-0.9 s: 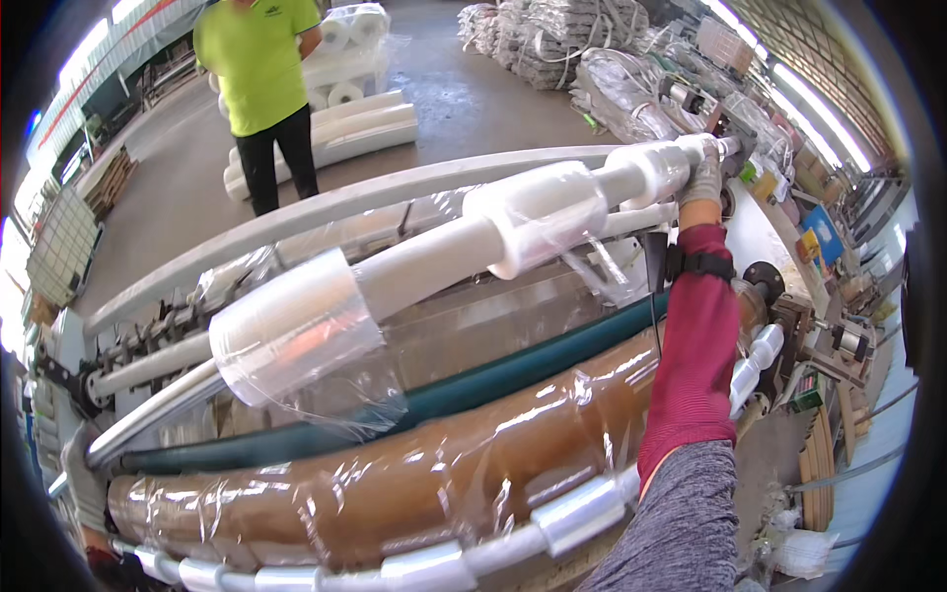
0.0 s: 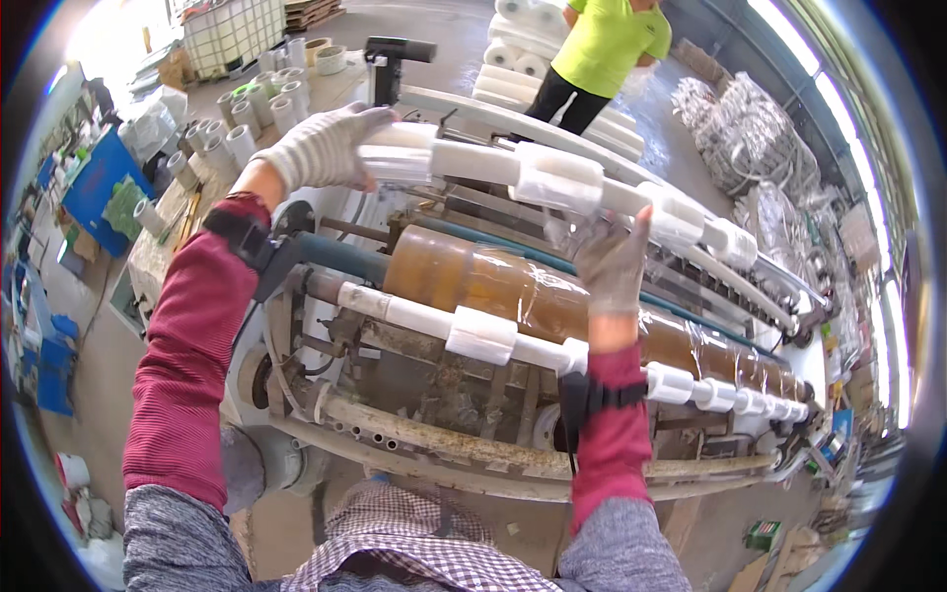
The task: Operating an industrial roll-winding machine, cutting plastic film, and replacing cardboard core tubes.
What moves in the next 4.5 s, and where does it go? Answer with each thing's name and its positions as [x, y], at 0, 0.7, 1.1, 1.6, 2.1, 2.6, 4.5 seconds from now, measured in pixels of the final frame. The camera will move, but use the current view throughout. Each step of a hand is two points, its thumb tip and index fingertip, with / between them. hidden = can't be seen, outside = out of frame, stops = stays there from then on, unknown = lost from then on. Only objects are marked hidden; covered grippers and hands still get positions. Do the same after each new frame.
clear plastic film roll: [400, 152] [304, 170] [290, 215] [246, 491] [126, 240] hidden hidden
clear plastic film roll: [558, 179] [386, 135] [320, 159] [156, 433] hidden hidden hidden
clear plastic film roll: [673, 218] [673, 218] [673, 218] [673, 218] [673, 218] [673, 218] [136, 445]
pale cardboard core tube: [475, 163] [274, 153] [214, 188] [164, 336] hidden hidden hidden
left hand: [370, 180]/[396, 116] [209, 226]/[204, 164] [183, 288]/[168, 229] [163, 512]/[141, 483] [74, 289]/[86, 273] [376, 207]/[423, 113] [178, 468]/[170, 461]
right hand: [647, 211]/[604, 206] [432, 124]/[406, 108] [346, 146]/[325, 133] [147, 405]/[152, 413] [117, 257]/[117, 247] [723, 306]/[694, 300] [125, 432]/[133, 425]

